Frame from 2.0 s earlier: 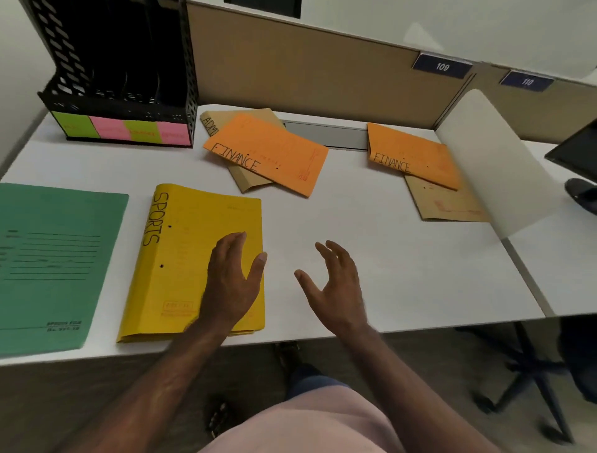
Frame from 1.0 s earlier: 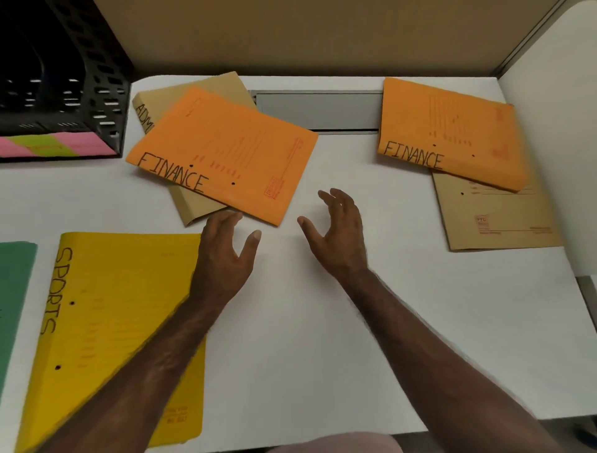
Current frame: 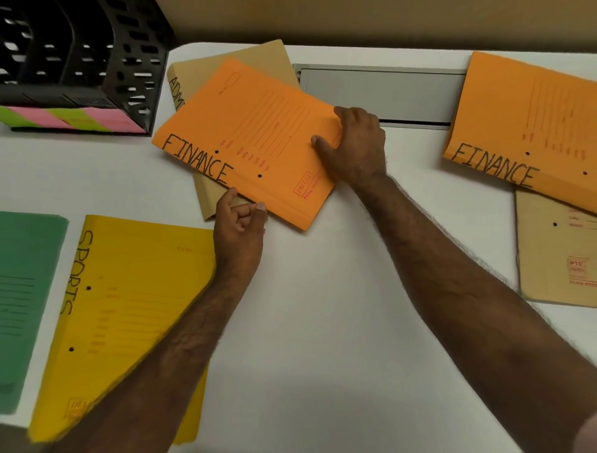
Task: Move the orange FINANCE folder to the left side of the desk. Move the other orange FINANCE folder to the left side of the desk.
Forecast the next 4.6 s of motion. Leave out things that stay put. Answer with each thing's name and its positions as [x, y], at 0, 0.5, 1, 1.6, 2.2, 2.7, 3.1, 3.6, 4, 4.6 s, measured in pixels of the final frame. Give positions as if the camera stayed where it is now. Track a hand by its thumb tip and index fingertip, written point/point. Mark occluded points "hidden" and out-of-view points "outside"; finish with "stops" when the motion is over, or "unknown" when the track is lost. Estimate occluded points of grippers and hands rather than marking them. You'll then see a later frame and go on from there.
orange FINANCE folder: [254, 143] [252, 142] [263, 152] [315, 232] [321, 319] [320, 334] [318, 336] [319, 334] [323, 341] [323, 341]
left hand: [260, 204]/[235, 190] [270, 199]/[240, 182] [279, 222]/[221, 181] [271, 347]/[240, 264] [244, 394]/[245, 352] [244, 401]/[241, 381] [245, 406]/[231, 411] [240, 422]/[231, 382] outside/[242, 419] [347, 417]/[342, 363]
right hand: [314, 136]/[340, 108] [322, 148]/[346, 135] [333, 182]/[355, 176] [363, 267]/[394, 248] [357, 373]/[403, 349] [347, 395]/[399, 369] [354, 404]/[396, 377] [348, 437]/[390, 409] outside outside/[520, 440]

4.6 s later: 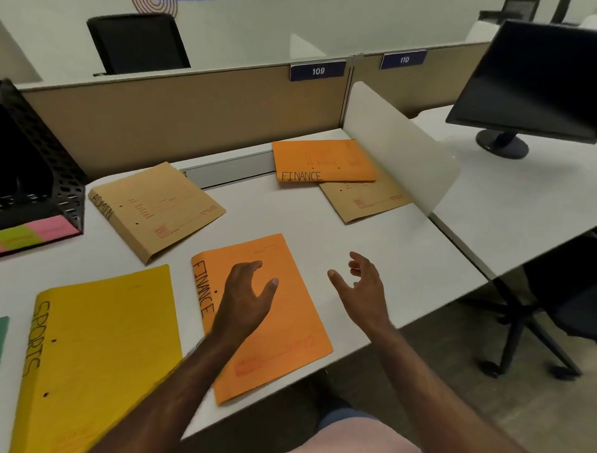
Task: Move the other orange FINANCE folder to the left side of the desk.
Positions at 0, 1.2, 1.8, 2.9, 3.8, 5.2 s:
orange FINANCE folder: [322, 161] [324, 157] [319, 161] [301, 183] [273, 259] [262, 302]
left hand: [273, 280]/[261, 263] [304, 178]/[299, 188] [308, 174]/[306, 186] [305, 208]/[292, 203] [263, 289]/[244, 273] [227, 338]/[205, 330]
right hand: [332, 272]/[352, 254] [360, 165]/[377, 159] [361, 170]/[370, 166] [311, 216]/[318, 211] [340, 249]/[345, 251] [308, 312]/[318, 305]

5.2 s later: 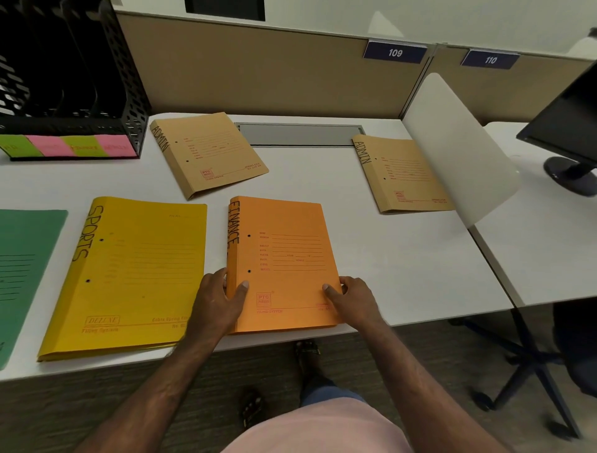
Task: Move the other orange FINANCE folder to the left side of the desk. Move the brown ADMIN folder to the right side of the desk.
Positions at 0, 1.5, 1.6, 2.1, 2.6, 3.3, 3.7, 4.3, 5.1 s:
brown ADMIN folder: [403, 173] [403, 173] [403, 173] [418, 164] [413, 168] [407, 173] [409, 181] [417, 215] [418, 248]
left hand: [245, 283]/[227, 270] [385, 219]/[368, 204] [390, 212]/[372, 200] [392, 193]/[371, 188] [390, 185]/[370, 189] [401, 194]/[383, 193] [401, 197]/[386, 191] [405, 229]/[397, 226] [416, 270]/[401, 284]
right hand: [325, 283]/[335, 280] [426, 234]/[441, 223] [433, 224]/[447, 214] [431, 201]/[447, 193] [428, 202]/[437, 196] [431, 210]/[439, 200] [451, 204]/[463, 205] [457, 226]/[470, 228] [464, 247]/[475, 247]

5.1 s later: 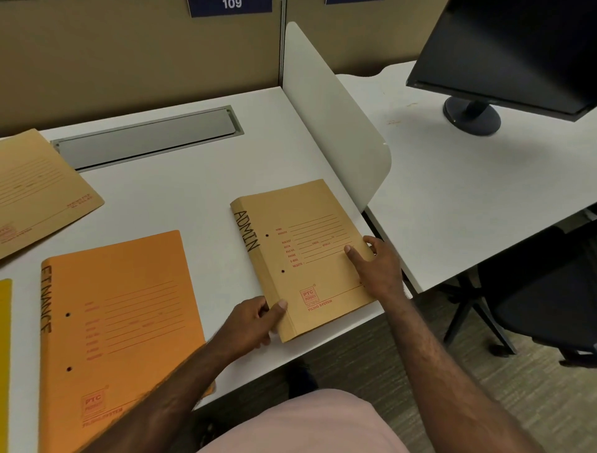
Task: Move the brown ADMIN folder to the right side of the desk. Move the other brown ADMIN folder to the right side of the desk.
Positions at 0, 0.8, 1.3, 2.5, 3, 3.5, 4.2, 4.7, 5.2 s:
brown ADMIN folder: [304, 254] [303, 253] [318, 237] stops
brown ADMIN folder: [37, 191] [37, 191] [37, 191] [37, 191] [37, 191] [26, 191] [27, 193] [28, 183] [69, 169]
left hand: [284, 302]/[277, 317] [253, 320]/[240, 294] [199, 364]/[185, 324] [90, 346]/[42, 325] [24, 304]/outside outside outside outside outside
right hand: [347, 247]/[365, 237] [327, 276]/[353, 254] [263, 320]/[287, 289] [153, 301]/[164, 265] [101, 270]/[119, 238] [50, 227]/[74, 197] [52, 209]/[87, 194] [62, 196]/[104, 197] [117, 191]/[132, 210]

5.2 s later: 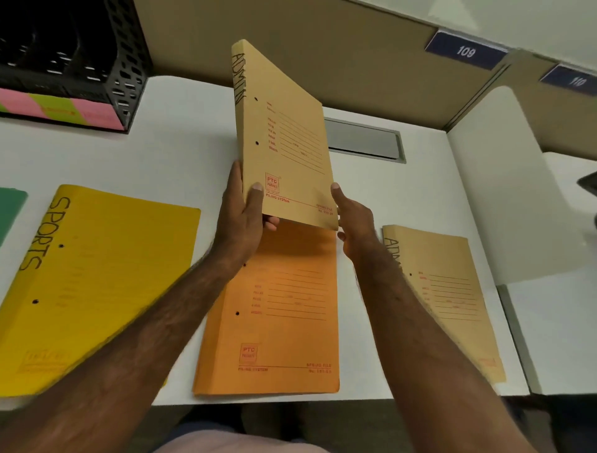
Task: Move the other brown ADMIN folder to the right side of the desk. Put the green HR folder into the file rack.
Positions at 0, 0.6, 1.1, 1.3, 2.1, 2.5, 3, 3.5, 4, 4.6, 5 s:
brown ADMIN folder: [285, 142] [386, 218] [421, 271] [428, 279] [415, 286] [411, 283] [427, 260] stops
left hand: [258, 184]/[249, 162] [392, 289]/[389, 256] [451, 361]/[438, 315] [468, 373]/[452, 323] [456, 386]/[444, 333] [446, 373]/[415, 326] [424, 368]/[393, 321] [329, 388]/[291, 338] outside/[66, 435] outside outside
right hand: [337, 184]/[336, 203] [446, 271]/[449, 271] [499, 318]/[499, 316] [513, 328]/[509, 326] [498, 333]/[506, 331] [488, 333]/[505, 322] [446, 339]/[464, 312] [353, 371]/[377, 317] [185, 444]/[210, 367] outside outside

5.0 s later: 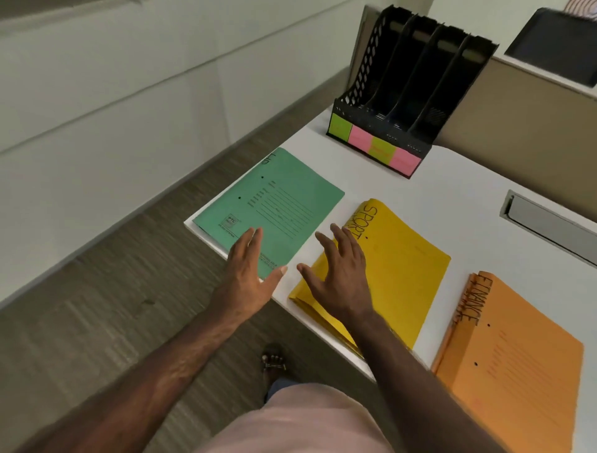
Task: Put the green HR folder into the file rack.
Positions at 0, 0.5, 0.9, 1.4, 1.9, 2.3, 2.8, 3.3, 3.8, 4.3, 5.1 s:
green HR folder bundle: [271, 207] [271, 207] [271, 207] [275, 212] [273, 215] [275, 211] [290, 174] [329, 79] outside outside [391, 11]
left hand: [282, 266]/[254, 227] [255, 222]/[230, 194] [231, 207]/[213, 182] [224, 202]/[221, 192] [238, 191]/[236, 196] [242, 181]/[248, 192] [255, 145]/[261, 150] [294, 65]/[302, 60] outside [371, 17]/[372, 14] [366, 51]/[370, 37]
right hand: [301, 262]/[321, 232] [279, 237]/[299, 212] [264, 228]/[294, 216] [260, 226]/[291, 226] [270, 220]/[301, 225] [278, 216]/[305, 223] [286, 187]/[310, 190] [296, 96]/[324, 87] [329, 33]/[355, 17] [361, 30]/[384, 13] [358, 64]/[390, 15]

